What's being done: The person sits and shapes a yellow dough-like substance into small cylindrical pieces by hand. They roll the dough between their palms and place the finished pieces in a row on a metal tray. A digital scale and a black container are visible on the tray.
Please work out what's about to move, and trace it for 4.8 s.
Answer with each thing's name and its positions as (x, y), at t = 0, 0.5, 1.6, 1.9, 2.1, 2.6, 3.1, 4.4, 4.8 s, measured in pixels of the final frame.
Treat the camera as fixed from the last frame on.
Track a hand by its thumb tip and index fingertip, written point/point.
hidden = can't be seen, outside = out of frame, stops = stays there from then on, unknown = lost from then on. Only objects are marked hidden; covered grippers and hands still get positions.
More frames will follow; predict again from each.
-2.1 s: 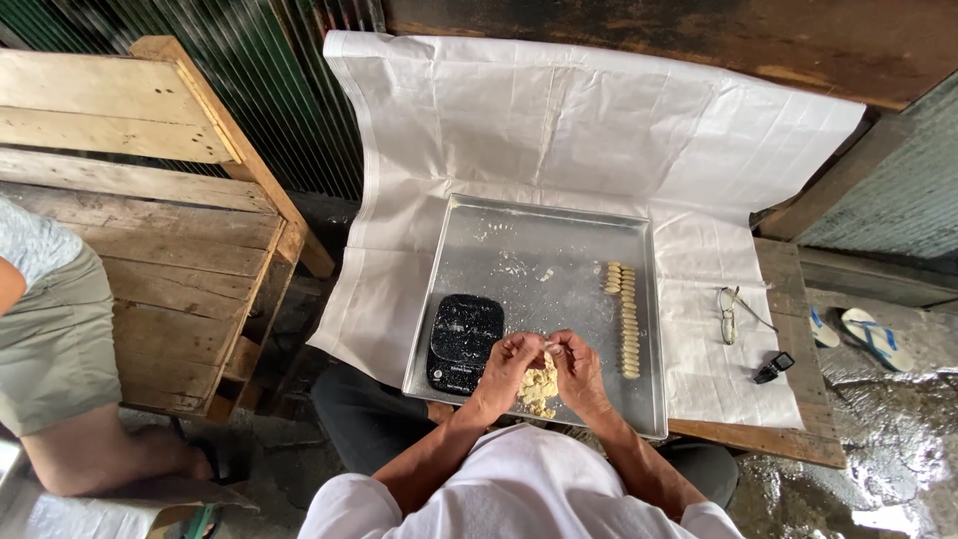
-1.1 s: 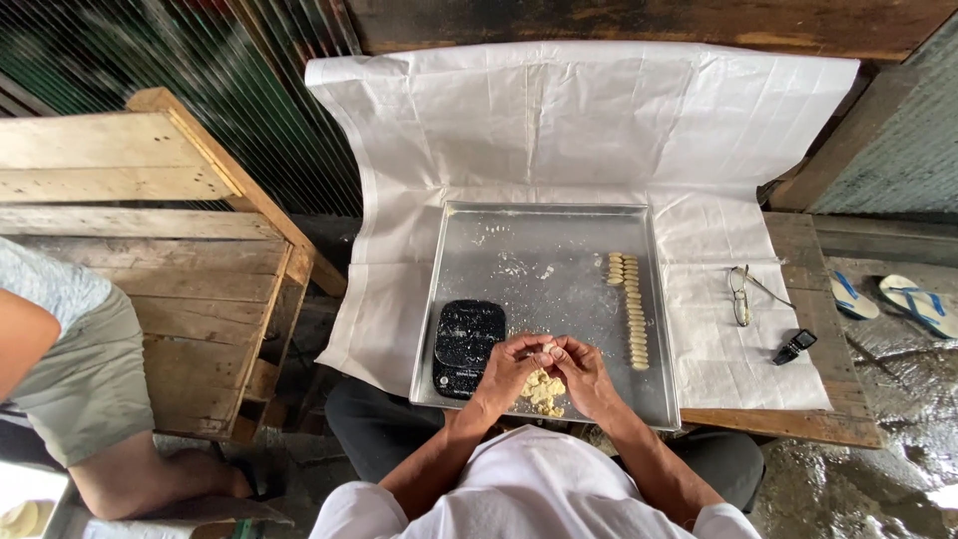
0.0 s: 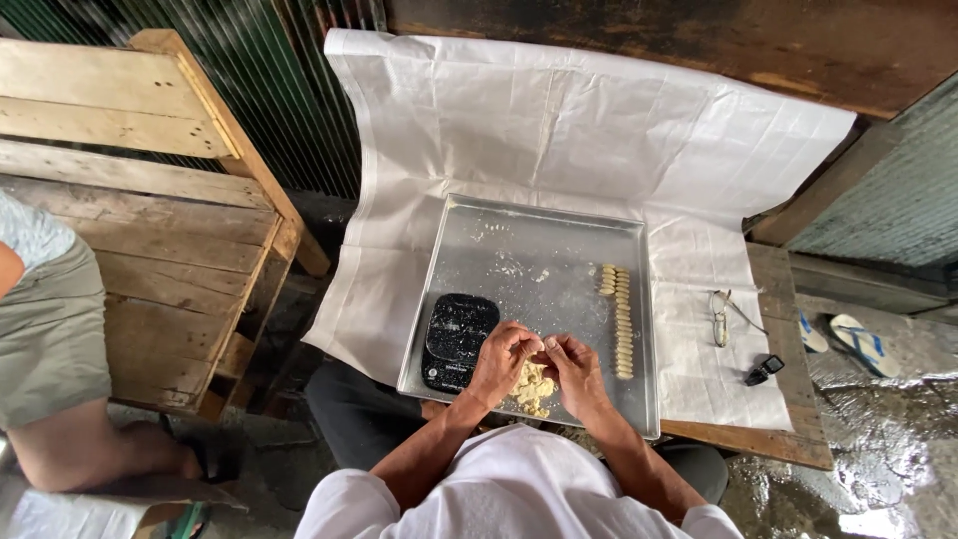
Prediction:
left hand: (541, 339)/(537, 338) (557, 359)/(552, 339) (544, 358)/(542, 353) (552, 367)/(551, 347) (543, 363)/(542, 353) (540, 364)/(544, 350) (537, 347)/(539, 348) (541, 352)/(541, 351) (550, 362)/(551, 347)
right hand: (548, 338)/(542, 342) (551, 347)/(541, 350) (549, 354)/(538, 359) (547, 352)/(538, 364) (547, 348)/(537, 363) (537, 356)/(532, 356) (542, 351)/(541, 353) (545, 354)/(538, 352) (549, 352)/(548, 366)

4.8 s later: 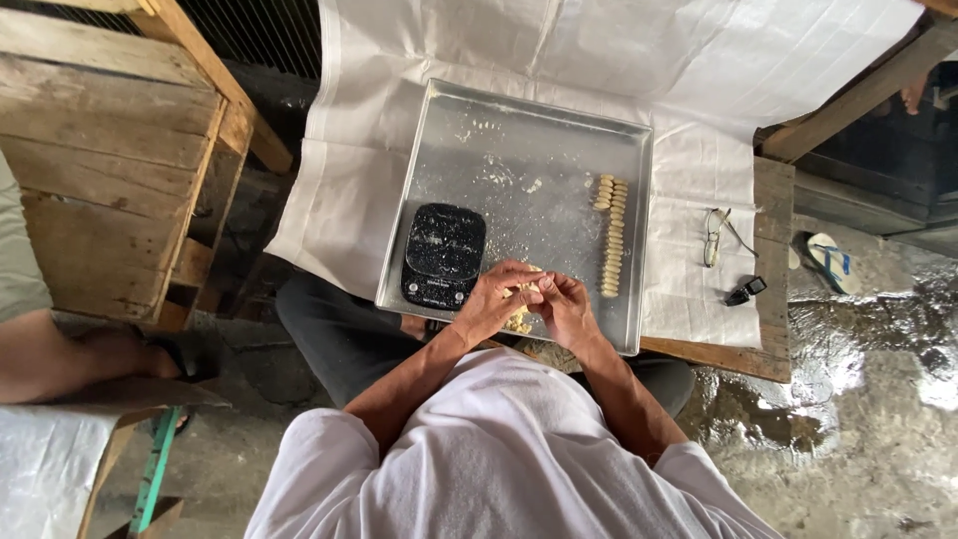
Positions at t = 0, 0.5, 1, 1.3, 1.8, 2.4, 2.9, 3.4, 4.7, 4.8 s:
left hand: (543, 291)/(545, 273) (535, 294)/(528, 283) (535, 283)/(525, 301) (544, 286)/(531, 312) (541, 288)/(531, 309) (523, 284)/(516, 311) (520, 285)/(522, 301) (524, 281)/(518, 310) (547, 300)/(548, 287) (542, 299)/(542, 291)
right hand: (540, 277)/(538, 291) (528, 284)/(522, 292) (543, 284)/(533, 282) (541, 287)/(532, 290) (532, 304)/(534, 289) (519, 300)/(522, 285) (519, 293)/(527, 289) (535, 283)/(534, 284) (549, 277)/(533, 300) (549, 276)/(531, 301)

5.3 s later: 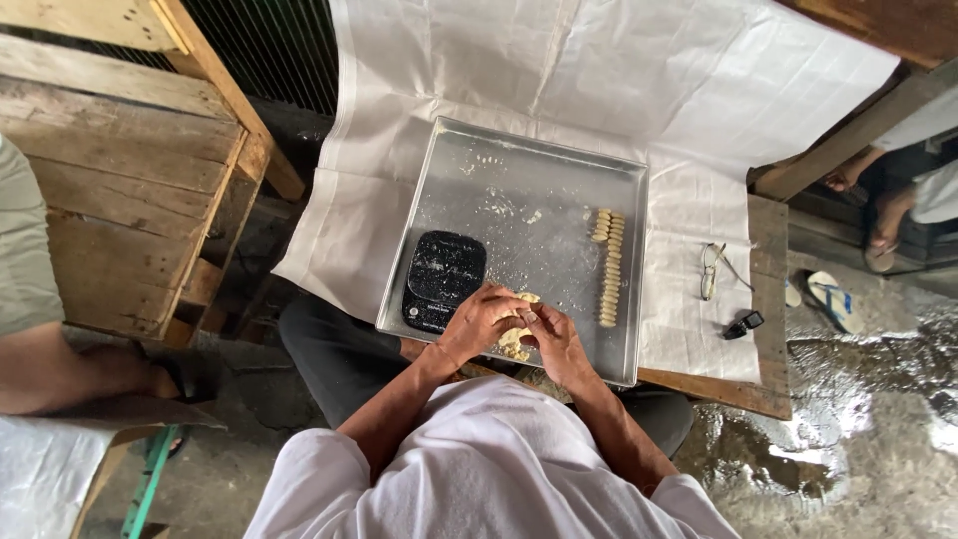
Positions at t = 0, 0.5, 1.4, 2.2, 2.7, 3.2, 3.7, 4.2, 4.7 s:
left hand: (524, 320)/(525, 308) (515, 301)/(513, 299) (522, 307)/(514, 308) (529, 307)/(530, 308) (522, 305)/(523, 301) (522, 309)/(521, 297) (514, 305)/(513, 293) (523, 315)/(518, 305) (525, 313)/(517, 313)

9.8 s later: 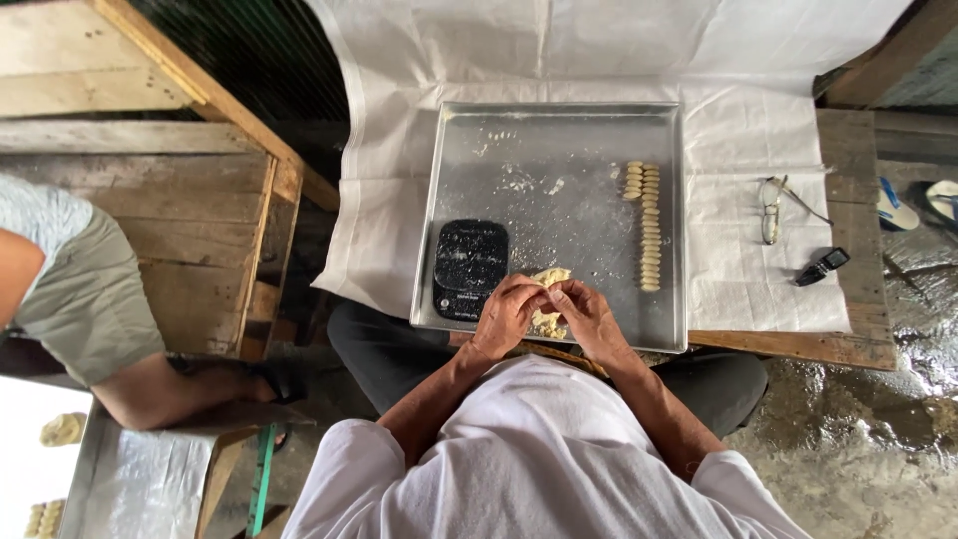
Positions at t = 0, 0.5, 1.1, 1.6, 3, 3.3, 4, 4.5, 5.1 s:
left hand: (547, 295)/(549, 292) (548, 291)/(550, 299) (530, 280)/(529, 296) (527, 281)/(527, 299) (540, 301)/(531, 320) (541, 297)/(540, 312) (540, 297)/(536, 308) (526, 294)/(530, 312) (535, 292)/(537, 288)
right hand: (552, 290)/(548, 294) (560, 283)/(547, 293) (530, 287)/(532, 279) (522, 292)/(529, 284) (534, 310)/(536, 298) (539, 306)/(543, 297) (536, 307)/(539, 293) (531, 302)/(536, 296) (544, 283)/(539, 285)

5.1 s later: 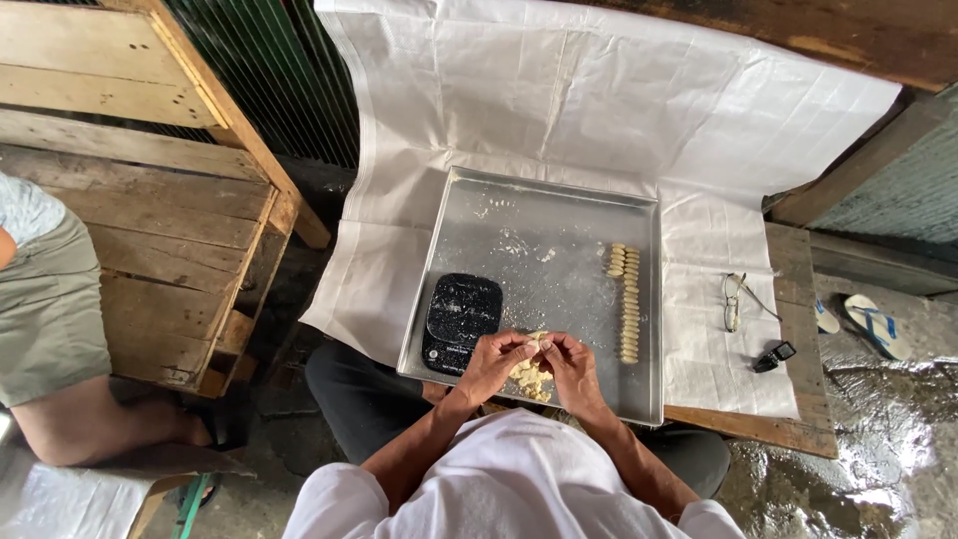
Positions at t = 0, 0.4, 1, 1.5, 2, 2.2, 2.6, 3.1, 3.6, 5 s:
small piece of yellow dough: (537, 344) (541, 349) (544, 355) (543, 352) (542, 351) (541, 351) (548, 350) (563, 353) hidden hidden
left hand: (541, 349)/(540, 346) (551, 359)/(544, 340) (541, 349)/(536, 355) (539, 354)/(542, 350) (551, 363)/(551, 348) (545, 353)/(549, 354) (551, 345)/(549, 343) (565, 342)/(564, 352) (556, 325)/(577, 317) (486, 302)/(524, 244)
right hand: (546, 342)/(540, 344) (547, 348)/(539, 348) (546, 348)/(543, 352) (543, 350)/(550, 344) (542, 354)/(547, 345) (543, 352)/(546, 348) (548, 353)/(548, 339) (540, 362)/(552, 349) (572, 323)/(571, 278) (520, 381)/(542, 296)

